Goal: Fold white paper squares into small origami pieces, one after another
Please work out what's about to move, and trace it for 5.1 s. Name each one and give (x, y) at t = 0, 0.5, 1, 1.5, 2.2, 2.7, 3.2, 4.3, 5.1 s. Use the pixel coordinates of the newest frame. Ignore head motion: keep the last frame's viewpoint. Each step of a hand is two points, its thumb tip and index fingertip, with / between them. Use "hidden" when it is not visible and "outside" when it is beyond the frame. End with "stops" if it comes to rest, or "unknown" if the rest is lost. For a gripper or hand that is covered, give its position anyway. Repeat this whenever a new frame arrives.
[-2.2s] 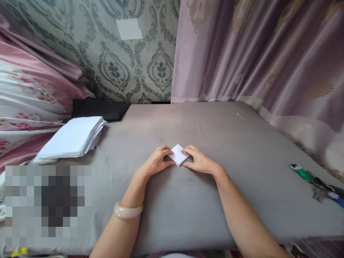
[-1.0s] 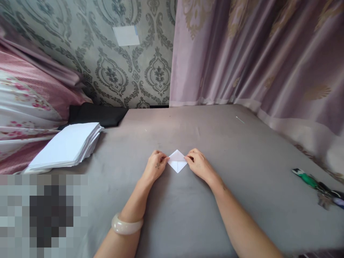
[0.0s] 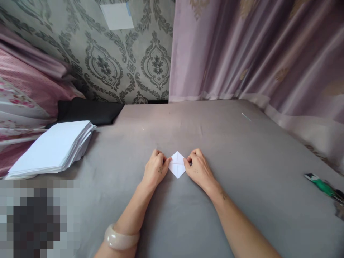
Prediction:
left hand: (169, 158)/(166, 163) (169, 158)/(166, 162) (164, 153)/(166, 162) (164, 160)/(164, 164) (166, 164)/(179, 160) (166, 165)/(179, 162) (167, 167)/(179, 163) (152, 156)/(157, 150) (171, 161)/(175, 162)
right hand: (186, 159)/(187, 163) (186, 158)/(188, 163) (186, 158)/(187, 163) (186, 158)/(187, 163) (187, 157)/(187, 164) (190, 161)/(192, 167) (189, 162)/(191, 163) (170, 173)/(168, 161) (174, 175)/(174, 164)

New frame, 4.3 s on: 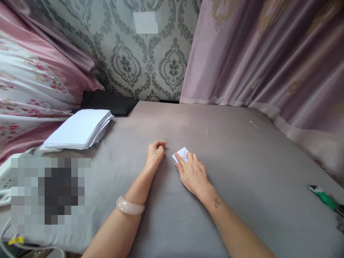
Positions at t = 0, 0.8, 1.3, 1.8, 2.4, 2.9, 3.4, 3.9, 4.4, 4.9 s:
white folded origami paper: (182, 156) (183, 157) (183, 156) (183, 158) (189, 163) (183, 148) (185, 152) (184, 155) stops
left hand: (161, 148)/(166, 144) (179, 154)/(182, 156) (178, 155)/(180, 153) (179, 156)/(179, 153) (186, 154)/(185, 150) (185, 151)/(184, 147) (179, 153)/(183, 152) (178, 159)/(181, 160) (176, 156)/(175, 160) (175, 155)/(174, 159)
right hand: (177, 164)/(176, 154) (180, 166)/(181, 157) (181, 163)/(182, 157) (187, 160)/(183, 159) (191, 154)/(188, 153) (190, 152)/(193, 150) (193, 153)/(188, 149) (192, 159)/(185, 160) (191, 156)/(190, 160) (191, 155)/(191, 159)

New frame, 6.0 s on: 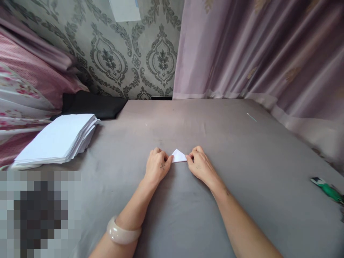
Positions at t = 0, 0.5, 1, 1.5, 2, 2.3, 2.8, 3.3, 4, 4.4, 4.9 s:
left hand: (171, 156)/(168, 162) (172, 156)/(167, 162) (173, 156)/(179, 153) (173, 156)/(178, 153) (172, 156)/(178, 153) (172, 156)/(179, 153) (169, 156)/(176, 152) (161, 149)/(167, 145) (176, 157)/(181, 156) (181, 157)/(182, 157) (180, 156)/(180, 152)
right hand: (188, 156)/(189, 160) (188, 156)/(190, 158) (194, 155)/(192, 156) (192, 157)/(192, 159) (192, 159)/(184, 157) (187, 170)/(177, 163) (185, 169)/(174, 160) (169, 175)/(167, 162) (188, 168)/(180, 169) (199, 160)/(190, 155) (198, 167)/(186, 162)

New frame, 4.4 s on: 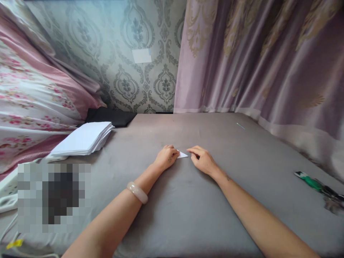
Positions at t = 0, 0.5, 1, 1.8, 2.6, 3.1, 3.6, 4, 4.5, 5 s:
white folded origami paper: (182, 154) (179, 154) (180, 155) (186, 158) (191, 162) (185, 147) (183, 145) (182, 146) (181, 146) (185, 150)
left hand: (179, 154)/(180, 155) (178, 154)/(179, 151) (180, 154)/(176, 151) (185, 153)/(183, 154) (190, 160)/(187, 166) (182, 150)/(181, 157) (182, 150)/(181, 155) (182, 151)/(182, 147) (182, 151)/(181, 146) (186, 155)/(187, 151)
right hand: (193, 155)/(186, 151) (193, 161)/(183, 158) (186, 156)/(186, 152) (187, 156)/(186, 154) (190, 148)/(190, 154) (187, 151)/(185, 156) (187, 151)/(185, 154) (190, 151)/(188, 146) (190, 154)/(185, 146) (188, 152)/(187, 151)

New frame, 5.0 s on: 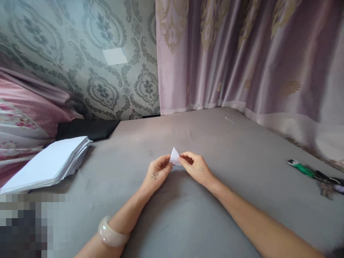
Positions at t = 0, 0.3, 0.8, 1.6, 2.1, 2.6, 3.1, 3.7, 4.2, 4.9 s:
white folded origami paper: (175, 157) (175, 163) (175, 170) (175, 157) (177, 164) (177, 159) (175, 160) (176, 168) stops
left hand: (176, 164)/(178, 158) (168, 153)/(177, 160) (171, 164)/(172, 174) (173, 161)/(167, 159) (175, 161)/(175, 161) (175, 162)/(175, 162) (177, 165)/(172, 171) (172, 164)/(170, 169) (171, 167)/(173, 168) (173, 171)/(175, 171)
right hand: (179, 159)/(177, 158) (179, 162)/(174, 165) (180, 167)/(179, 174) (178, 159)/(183, 156) (179, 161)/(179, 152) (181, 154)/(177, 158) (179, 156)/(176, 159) (179, 165)/(179, 166) (179, 166)/(176, 166) (180, 171)/(180, 172)

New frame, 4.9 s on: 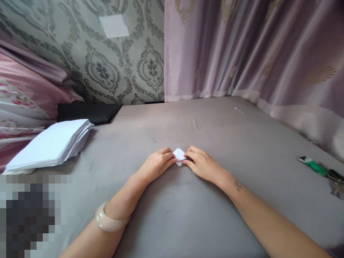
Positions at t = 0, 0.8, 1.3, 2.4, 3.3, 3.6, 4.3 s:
left hand: (177, 160)/(178, 160) (173, 155)/(175, 159) (173, 154)/(172, 158) (173, 154)/(175, 154) (172, 155)/(181, 153) (172, 156)/(181, 154) (162, 144)/(163, 142)
right hand: (184, 160)/(184, 161) (186, 154)/(185, 160) (185, 152)/(187, 157) (187, 149)/(188, 155) (187, 154)/(188, 158) (191, 147)/(190, 145) (181, 160)/(172, 158)

